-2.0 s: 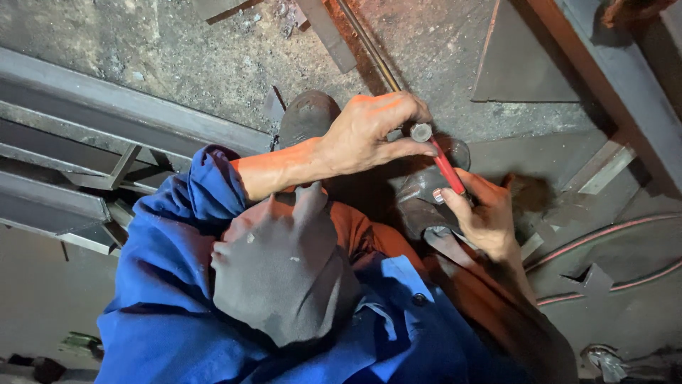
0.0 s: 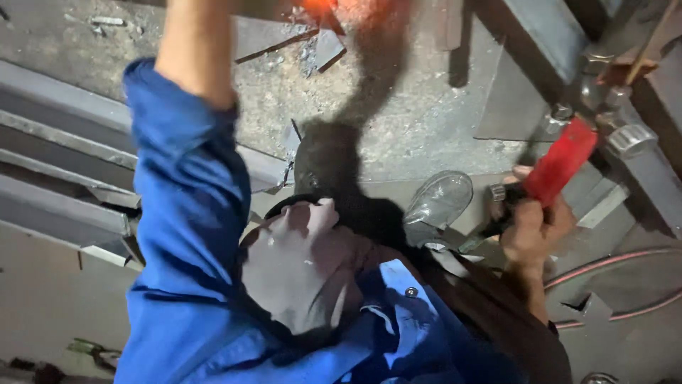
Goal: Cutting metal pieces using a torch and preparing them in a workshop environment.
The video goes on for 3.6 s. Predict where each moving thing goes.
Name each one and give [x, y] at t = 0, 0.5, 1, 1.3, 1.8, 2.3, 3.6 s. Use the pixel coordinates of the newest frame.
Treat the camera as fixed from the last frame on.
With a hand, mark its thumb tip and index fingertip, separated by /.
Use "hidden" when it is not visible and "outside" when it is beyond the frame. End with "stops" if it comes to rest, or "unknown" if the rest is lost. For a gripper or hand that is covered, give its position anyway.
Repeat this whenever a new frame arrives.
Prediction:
gas cutting torch with red handle: [591, 105] [575, 102] [526, 108] [539, 111] [520, 123] [593, 141] [517, 154]
steel angle bar with cut end: hidden hidden [264, 42] [285, 36] [300, 41] [250, 31] [270, 39]
right hand: [527, 201]/[519, 178] [526, 197]/[515, 177] [502, 198]/[492, 178] [506, 199]/[493, 188] [510, 205]/[496, 196] [536, 224]/[530, 219] [496, 229]/[498, 218]

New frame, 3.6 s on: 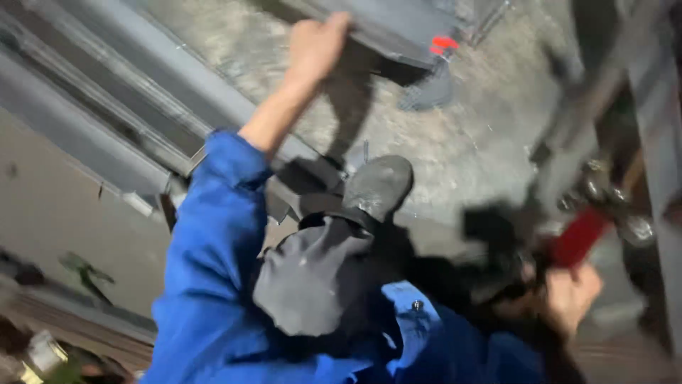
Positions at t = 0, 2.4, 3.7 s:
gas cutting torch with red handle: [599, 201] [575, 180] [523, 191]
steel angle bar with cut end: [384, 30] [364, 51] hidden
left hand: [356, 16]/[343, 41] outside/[219, 22] [314, 12]/[310, 13]
right hand: [557, 265]/[559, 256] [548, 255]/[529, 237] [517, 259]/[509, 242]

